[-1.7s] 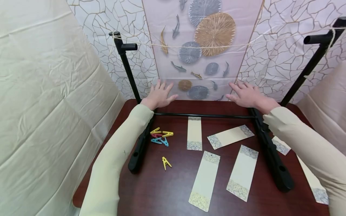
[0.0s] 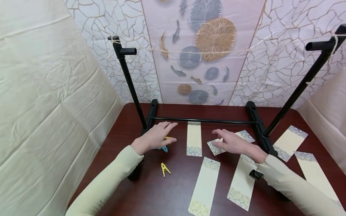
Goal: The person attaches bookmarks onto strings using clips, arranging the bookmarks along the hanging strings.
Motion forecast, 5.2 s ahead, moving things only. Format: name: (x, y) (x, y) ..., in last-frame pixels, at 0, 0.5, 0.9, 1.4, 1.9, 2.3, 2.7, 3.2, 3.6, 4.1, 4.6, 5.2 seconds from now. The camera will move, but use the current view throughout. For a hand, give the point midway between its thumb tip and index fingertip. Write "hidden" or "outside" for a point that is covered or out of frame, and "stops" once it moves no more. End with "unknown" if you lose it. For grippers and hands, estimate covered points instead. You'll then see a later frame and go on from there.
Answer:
pale cream bookmark with patterned ends: (205, 187) (205, 187) (205, 187) (206, 187) (207, 187) (207, 183) (207, 173) (209, 160) (204, 151) (197, 143) (189, 132) (179, 118)
yellow clothespin: (164, 169) (164, 169) (164, 169) (166, 170) (169, 165) (171, 164) (172, 153) (173, 137) (173, 131) (174, 118) (170, 100) (166, 75)
left hand: (180, 132) (178, 151) (174, 164) (173, 169) (177, 168) (177, 166) (179, 155) (184, 138) (184, 127) (182, 114) (177, 100) (174, 76)
right hand: (215, 138) (212, 157) (214, 162) (213, 165) (213, 163) (211, 157) (210, 147) (210, 134) (206, 128) (197, 121) (188, 109) (180, 94)

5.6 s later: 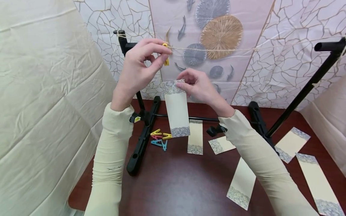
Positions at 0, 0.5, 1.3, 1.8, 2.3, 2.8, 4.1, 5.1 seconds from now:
pale cream bookmark with patterned ends: (177, 109) (172, 97) (162, 83) (159, 78) (158, 75) (156, 77) stops
yellow clothespin: (166, 55) (162, 41) (153, 37) (153, 41) (153, 46) stops
left hand: (173, 56) (169, 41) (158, 29) (157, 33) (158, 37) (158, 37) (145, 60) (159, 97)
right hand: (180, 83) (176, 75) (165, 60) (164, 55) (162, 50) (165, 52) (186, 94) (196, 115)

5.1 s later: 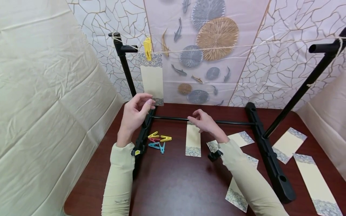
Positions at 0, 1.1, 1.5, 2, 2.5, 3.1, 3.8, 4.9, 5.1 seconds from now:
beige bookmark with patterned ends: (193, 139) (193, 139) (193, 140) (195, 142) (194, 138) (194, 140) (194, 137) (194, 125) (193, 123)
yellow clothespin: (166, 139) (166, 139) (166, 139) (167, 139) (167, 139) (168, 129) (173, 117) (182, 114) (182, 109)
left hand: (156, 100) (170, 126) (172, 134) (169, 139) (168, 139) (170, 129) (173, 113) (181, 110) (182, 105)
right hand: (194, 116) (197, 125) (196, 130) (197, 137) (198, 135) (198, 135) (198, 129) (201, 119) (201, 117)

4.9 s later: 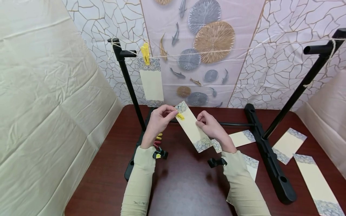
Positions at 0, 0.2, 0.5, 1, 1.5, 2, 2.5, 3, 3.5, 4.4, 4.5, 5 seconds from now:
beige bookmark with patterned ends: (192, 127) (191, 124) (190, 120) (186, 112) (184, 104) (181, 99) (179, 94) (177, 89) (175, 86) stops
yellow clothespin: (180, 116) (180, 110) (179, 103) (176, 92) (173, 72) (169, 58) (165, 47) (171, 51) (171, 55) stops
left hand: (180, 112) (180, 107) (179, 100) (178, 90) (173, 69) (170, 51) (166, 40) (172, 42) (174, 47) (172, 52) (169, 54) (159, 71)
right hand: (200, 121) (200, 119) (200, 116) (198, 110) (197, 104) (194, 99) (192, 95) (190, 90) (189, 88) (190, 90) (193, 92) (199, 102)

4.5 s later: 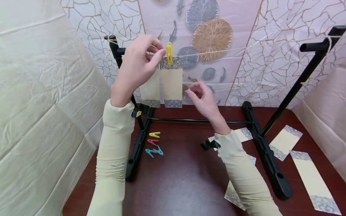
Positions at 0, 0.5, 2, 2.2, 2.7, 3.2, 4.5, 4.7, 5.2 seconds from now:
cream bookmark with blue patterned ends: (241, 136) (241, 136) (241, 136) (241, 136) (229, 138) (229, 139) (225, 145) (222, 146) (220, 149)
blue clothespin: (159, 152) (159, 152) (159, 152) (159, 152) (159, 152) (159, 151) (162, 144) (162, 143) (167, 137)
left hand: (167, 52) (156, 69) (163, 127) (163, 132) (163, 143) (161, 149) (165, 144) (165, 142) (170, 136)
right hand: (191, 90) (197, 100) (220, 135) (221, 139) (221, 140) (220, 142) (229, 133) stops

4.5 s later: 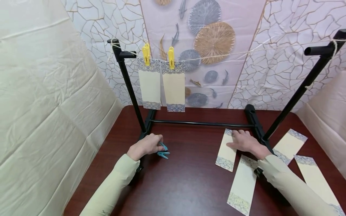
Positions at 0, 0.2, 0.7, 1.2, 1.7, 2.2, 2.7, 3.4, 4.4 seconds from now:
cream bookmark with blue patterned ends: (228, 149) (225, 150) (223, 153) (225, 150) (223, 147) (220, 141) (220, 135) (210, 123) (202, 106)
blue clothespin: (164, 147) (164, 146) (169, 140) (173, 133) (178, 125) (182, 116) (188, 99) (190, 73) (197, 59)
left hand: (166, 146) (166, 145) (172, 139) (177, 130) (181, 121) (187, 113) (193, 96) (196, 70) (201, 50)
right hand: (232, 137) (233, 135) (233, 135) (230, 125) (225, 120) (224, 114) (222, 108) (217, 96) (210, 79)

